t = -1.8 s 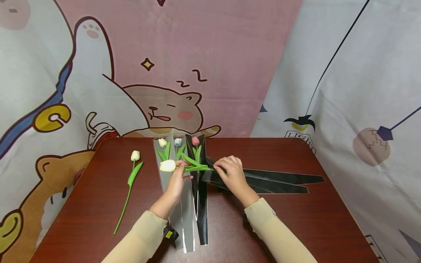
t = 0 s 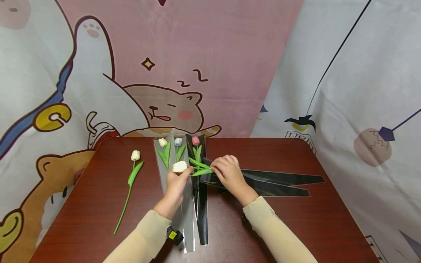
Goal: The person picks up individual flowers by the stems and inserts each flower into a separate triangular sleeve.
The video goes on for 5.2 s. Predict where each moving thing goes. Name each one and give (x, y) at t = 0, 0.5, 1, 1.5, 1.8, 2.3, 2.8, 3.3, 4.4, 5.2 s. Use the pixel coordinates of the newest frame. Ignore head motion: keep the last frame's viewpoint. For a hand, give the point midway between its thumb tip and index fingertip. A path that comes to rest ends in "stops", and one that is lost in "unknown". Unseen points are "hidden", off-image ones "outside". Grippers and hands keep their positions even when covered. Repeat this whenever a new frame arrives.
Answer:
white tulip: (206, 169) (207, 168) (210, 167) (210, 169) (210, 169) (210, 169) (211, 172) (210, 172) (210, 172) (220, 166)
left hand: (192, 167) (184, 162) (184, 162) (190, 165) (193, 166) (193, 166) (200, 169) (203, 170) (204, 176) (199, 168)
right hand: (213, 168) (215, 167) (216, 166) (214, 167) (213, 166) (214, 167) (211, 167) (210, 166) (211, 164) (225, 154)

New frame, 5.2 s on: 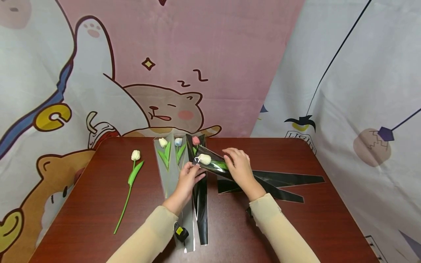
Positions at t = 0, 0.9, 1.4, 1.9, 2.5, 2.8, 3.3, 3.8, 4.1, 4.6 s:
white tulip: (220, 166) (212, 157) (206, 148) (208, 147) (208, 156) stops
black triangular flower sleeve: (252, 180) (225, 170) (218, 171) (214, 177) (209, 187) (209, 186) (209, 185) (210, 185) (210, 194) (210, 194)
left hand: (199, 168) (205, 165) (203, 158) (202, 153) (202, 159) (202, 160) (206, 159) (205, 160) (206, 162) (221, 175)
right hand: (225, 154) (228, 158) (223, 153) (223, 156) (220, 164) (219, 164) (219, 163) (222, 162) (228, 166) (238, 180)

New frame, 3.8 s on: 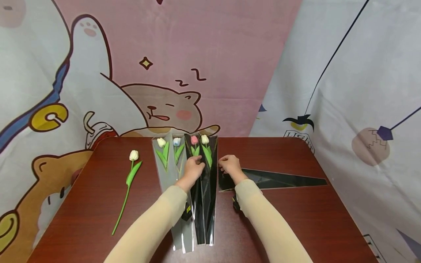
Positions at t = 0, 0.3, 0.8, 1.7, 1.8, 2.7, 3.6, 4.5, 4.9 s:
left hand: (204, 160) (205, 162) (220, 174) (226, 177) (225, 177) (225, 174) (224, 171) (220, 174) (217, 173)
right hand: (221, 162) (227, 166) (237, 180) (238, 179) (237, 180) (230, 173) stops

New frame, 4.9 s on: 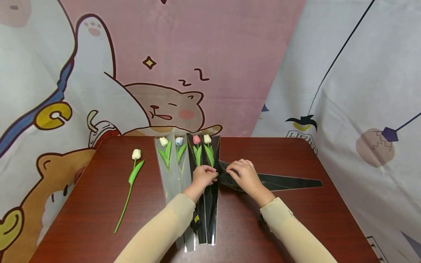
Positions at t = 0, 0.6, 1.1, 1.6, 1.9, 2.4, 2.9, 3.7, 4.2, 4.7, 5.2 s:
white tulip: (132, 182) (132, 182) (132, 182) (130, 183) (131, 184) (135, 170) (134, 158) (158, 158) (176, 158) (184, 159) (189, 160)
black triangular flower sleeve: (270, 182) (269, 183) (272, 184) (273, 184) (273, 184) (273, 184) (272, 184) (270, 184) (265, 184) (262, 184) (259, 183)
left hand: (219, 173) (217, 169) (164, 164) (130, 191) (132, 192) (136, 177) (142, 163) (167, 162) (185, 163) (192, 164) (197, 166)
right hand: (229, 172) (229, 170) (233, 170) (233, 170) (233, 170) (233, 170) (232, 170) (229, 169) (225, 170) (221, 170) (216, 168)

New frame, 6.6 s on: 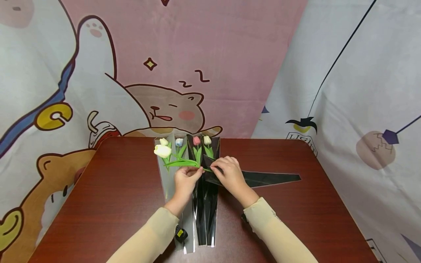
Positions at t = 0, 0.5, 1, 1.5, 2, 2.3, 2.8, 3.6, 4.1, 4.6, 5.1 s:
white tulip: (195, 164) (199, 167) (199, 166) (199, 169) (201, 170) (203, 170) (203, 167) (207, 173) (208, 173) (210, 175) (210, 170)
left hand: (204, 169) (207, 169) (204, 165) (203, 168) (202, 170) (197, 169) (192, 164) (193, 165) (195, 166) (198, 167) (190, 162)

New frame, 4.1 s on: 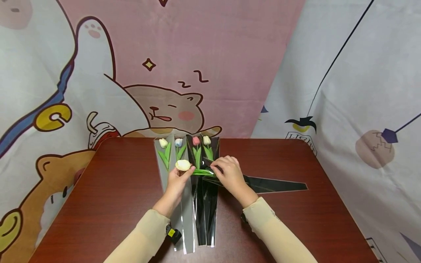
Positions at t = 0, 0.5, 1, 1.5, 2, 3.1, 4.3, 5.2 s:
white tulip: (208, 173) (209, 175) (209, 170) (210, 171) (210, 173) (207, 172) (208, 175) (202, 166)
black triangular flower sleeve: (255, 184) (254, 183) (255, 183) (254, 182) (254, 182) (251, 180) (250, 180) (245, 176)
left hand: (194, 166) (197, 167) (189, 163) (190, 164) (193, 166) (202, 170) (204, 172) (207, 174)
right hand: (213, 168) (211, 168) (213, 167) (212, 167) (212, 166) (207, 168) (206, 167) (203, 161)

